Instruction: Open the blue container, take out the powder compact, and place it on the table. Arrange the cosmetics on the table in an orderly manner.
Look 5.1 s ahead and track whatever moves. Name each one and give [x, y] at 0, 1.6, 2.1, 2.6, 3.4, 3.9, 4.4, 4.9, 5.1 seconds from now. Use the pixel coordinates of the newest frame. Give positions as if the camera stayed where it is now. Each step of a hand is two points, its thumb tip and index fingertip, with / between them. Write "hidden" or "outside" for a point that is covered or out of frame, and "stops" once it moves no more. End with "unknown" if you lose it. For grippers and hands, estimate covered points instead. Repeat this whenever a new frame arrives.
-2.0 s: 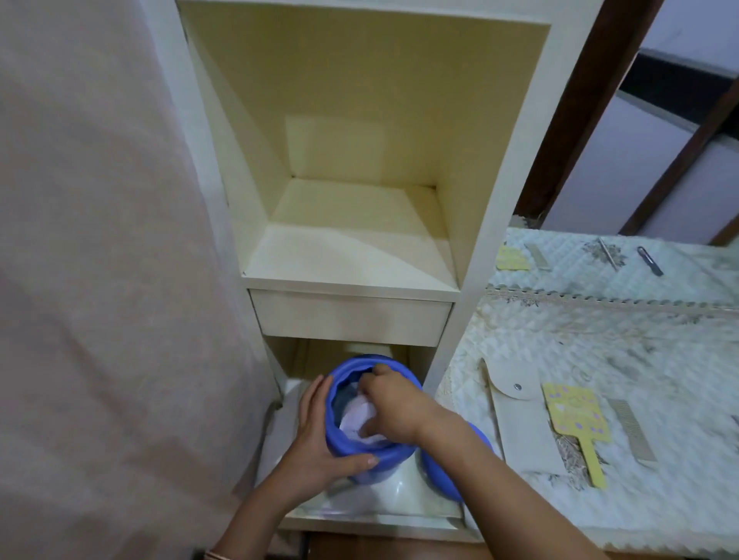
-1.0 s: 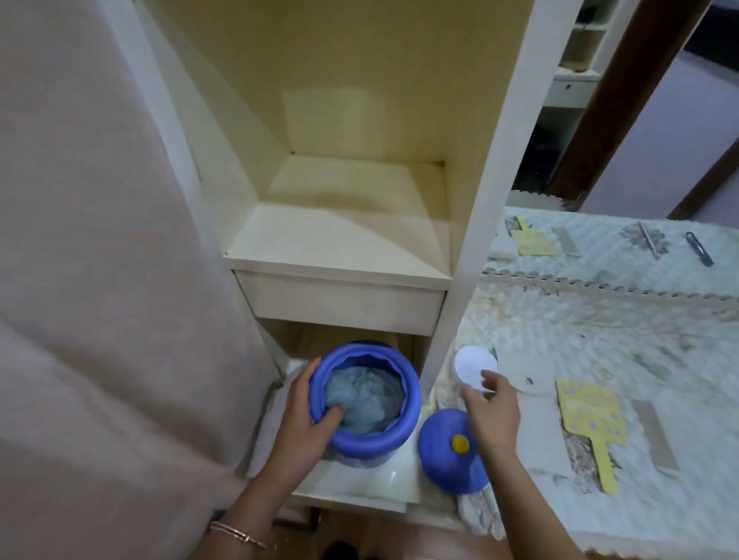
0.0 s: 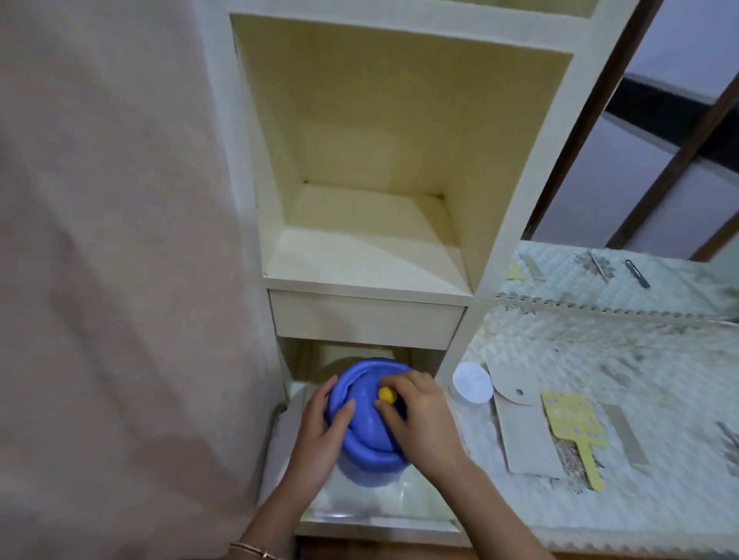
slim silver makeup pencil: [729, 434] [729, 434] [729, 434] [729, 434] [736, 432] [733, 456] [728, 448] stops
small silver pencil cap: hidden [728, 431] [728, 431] [728, 431] [716, 413] [660, 402] [695, 447] hidden hidden
left hand: [355, 398]/[343, 375] outside unknown
right hand: [378, 401]/[378, 391] outside outside outside outside [732, 427]/[725, 431] outside outside outside

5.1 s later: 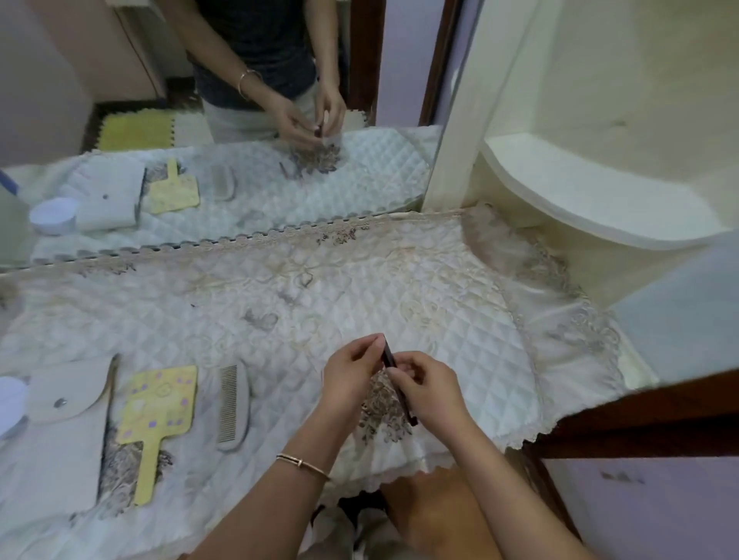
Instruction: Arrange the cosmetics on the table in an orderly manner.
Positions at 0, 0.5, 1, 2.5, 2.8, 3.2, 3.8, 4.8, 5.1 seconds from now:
black makeup pen: [398, 383] [420, 373] [417, 362] stops
short black pen cap: [385, 348] [365, 357] [383, 371] stops
white snap brush pouch: [55, 439] [55, 439] [55, 439] [45, 442] [40, 430] [104, 444] [141, 447] [161, 431] [178, 432]
slim gold makeup brush: hidden hidden hidden hidden hidden hidden [173, 377] [273, 399] [273, 399]
wide-tipped silver makeup brush: hidden hidden hidden hidden hidden hidden [161, 386] [247, 393] [247, 393]
left hand: [382, 338]/[386, 336] [371, 336]/[364, 336] [385, 349]/[370, 350] [49, 431]/[36, 412] [27, 461]/[47, 420] [63, 486]/[101, 436] [104, 481]/[135, 437] [132, 466]/[152, 433] [155, 460]/[162, 435]
right hand: [390, 366]/[384, 360] [410, 354]/[412, 351] [411, 345]/[417, 342] [53, 375]/[55, 369] [93, 285]/[88, 289] [105, 376]/[97, 380] [183, 344]/[182, 353] [174, 366]/[182, 354] [183, 374]/[187, 370]

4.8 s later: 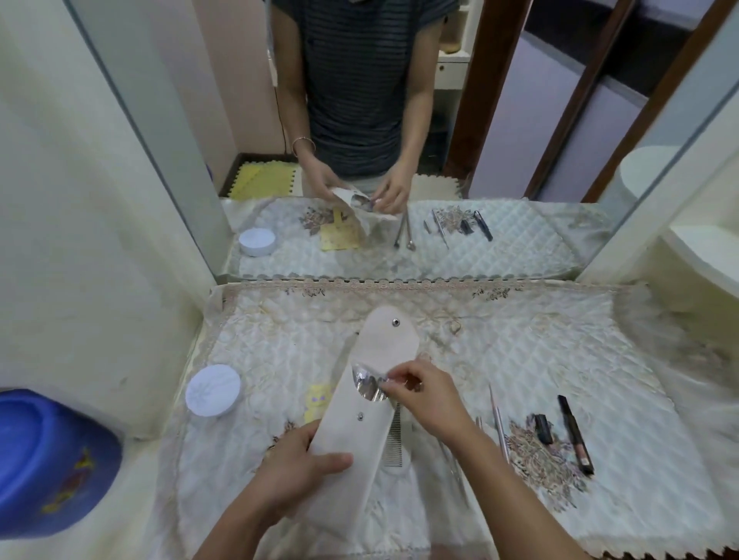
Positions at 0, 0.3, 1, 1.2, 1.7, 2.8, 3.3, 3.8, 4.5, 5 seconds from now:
round white powder compact: [212, 390] [212, 390] [212, 390] [212, 390] [212, 390] [212, 390] [209, 379] [262, 372] [353, 438] [374, 454]
white snap brush pouch: [352, 441] [362, 447] [358, 450] [334, 435] [340, 447] [253, 463] [260, 467] stops
thin small-tipped makeup brush: hidden [388, 392] [412, 382] [454, 384] [455, 431] stops
left hand: [352, 467]/[354, 441] [361, 466]/[362, 445] [350, 467]/[353, 442] [333, 454]/[333, 438] [336, 468]/[339, 454] [246, 429]/[235, 439] [230, 425]/[215, 430] [270, 376]/[280, 364] [345, 421]/[376, 428] [382, 426]/[400, 456]
right hand: [379, 384]/[382, 375] [385, 393]/[399, 390] [440, 344]/[442, 348] [460, 325]/[473, 325] [413, 356]/[422, 341] [247, 399]/[245, 381] [197, 406]/[218, 354] [265, 374]/[286, 364] [341, 450]/[350, 413] [421, 399]/[412, 403]

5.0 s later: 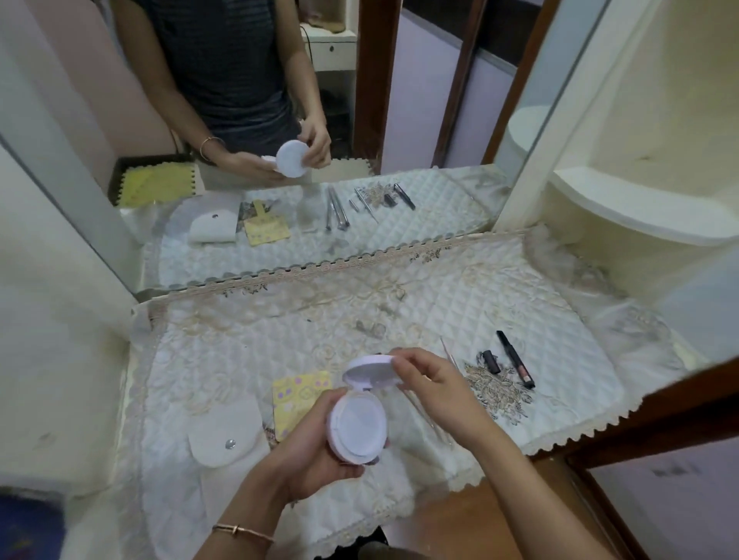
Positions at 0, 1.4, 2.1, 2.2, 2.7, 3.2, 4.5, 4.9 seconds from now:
round white powder compact: [358, 423] [541, 348] [530, 348] stops
slim silver makeup pencil: [449, 356] [449, 356] [449, 356] [449, 356] [449, 356] [449, 356] [502, 360] [497, 355]
small silver pencil cap: [441, 381] [441, 381] [441, 381] [441, 381] [441, 381] [440, 377] [472, 368] hidden
left hand: [358, 396]/[381, 417] [557, 366]/[524, 352] [507, 390]/[490, 364] [504, 371]/[490, 352] [509, 348]/[492, 339] [448, 368]/[443, 372] [479, 359]/[473, 360] [422, 405]/[408, 400]
right hand: [390, 360]/[382, 365] [536, 302]/[527, 290] [533, 367]/[534, 327] [535, 372]/[538, 328] [535, 363]/[537, 327] [508, 362]/[498, 358] [502, 352]/[500, 357] [432, 405]/[413, 383]

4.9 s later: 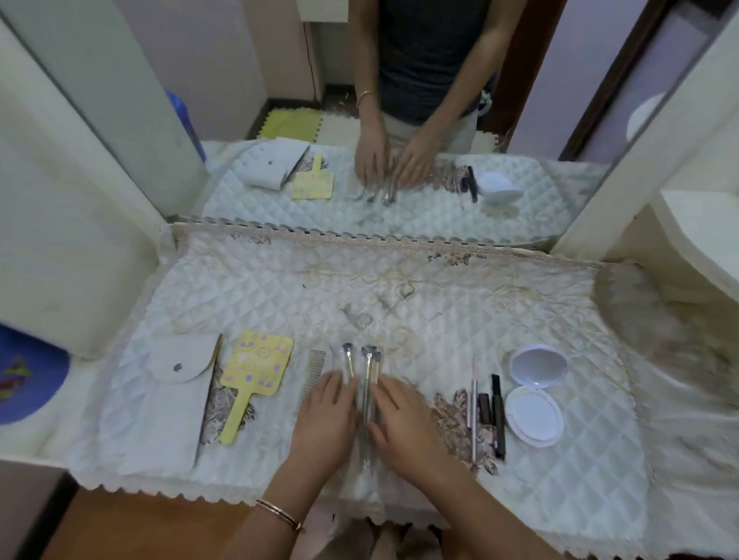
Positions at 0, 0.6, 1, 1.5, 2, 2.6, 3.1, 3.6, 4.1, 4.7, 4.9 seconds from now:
yellow hand mirror: [256, 369] [256, 369] [256, 369] [256, 369] [256, 369] [256, 369] [256, 369] [258, 366] [315, 377] [364, 383] [363, 384]
white comb: [314, 375] [314, 375] [314, 375] [314, 375] [314, 375] [314, 375] [314, 375] [314, 375] [363, 379] [404, 405] [402, 407]
slim gold makeup brush: [351, 375] [366, 377] [378, 386] [432, 396] [432, 388] [439, 369] [428, 393] stops
wide-tipped silver makeup brush: [366, 402] [373, 400] [377, 405] [439, 411] [435, 409] [446, 413] [440, 397] stops
thin small-tipped makeup brush: [375, 381] [389, 404] [416, 394] [452, 413] [452, 398] [452, 407] stops
left hand: [357, 415]/[357, 403] [378, 400]/[374, 374] [385, 392]/[385, 358] [444, 392]/[445, 365] [432, 382]/[443, 351] [453, 411]/[443, 359] [474, 417]/[436, 367] [272, 399]/[263, 377] [300, 408]/[302, 400] [356, 421]/[361, 400] [349, 438]/[358, 400]
right hand: [369, 419]/[368, 389] [388, 421]/[389, 404] [418, 405]/[422, 394] [459, 410]/[459, 412] [442, 431]/[442, 410] [504, 425]/[525, 395] [513, 422]/[542, 391] [319, 427]/[325, 373] [337, 430]/[346, 407] [384, 435]/[400, 419] [386, 437]/[401, 415]

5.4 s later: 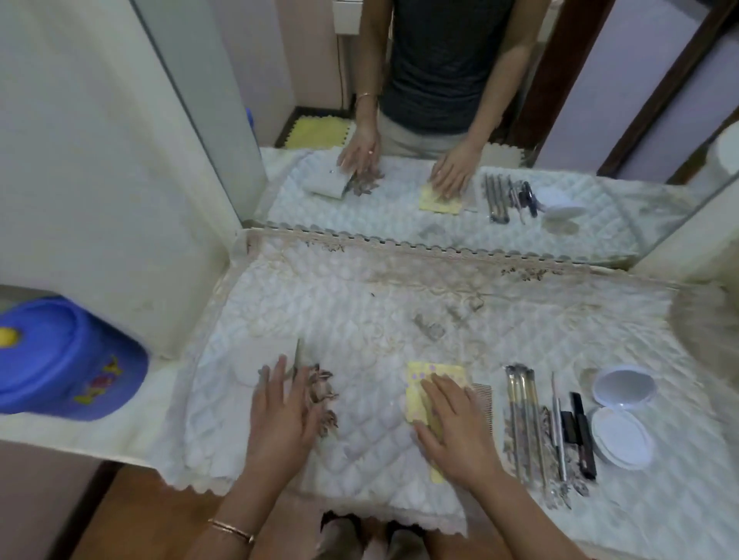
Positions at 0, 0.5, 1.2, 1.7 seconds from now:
white snap brush pouch: [268, 393] [334, 394] [368, 399] [370, 404]
left hand: [317, 398]/[303, 366] [364, 407]/[336, 359] [395, 415]/[373, 368] [399, 418]/[376, 369]
right hand: [417, 424]/[423, 392] [403, 417]/[421, 382] [421, 429]/[426, 414] [450, 441]/[446, 427]

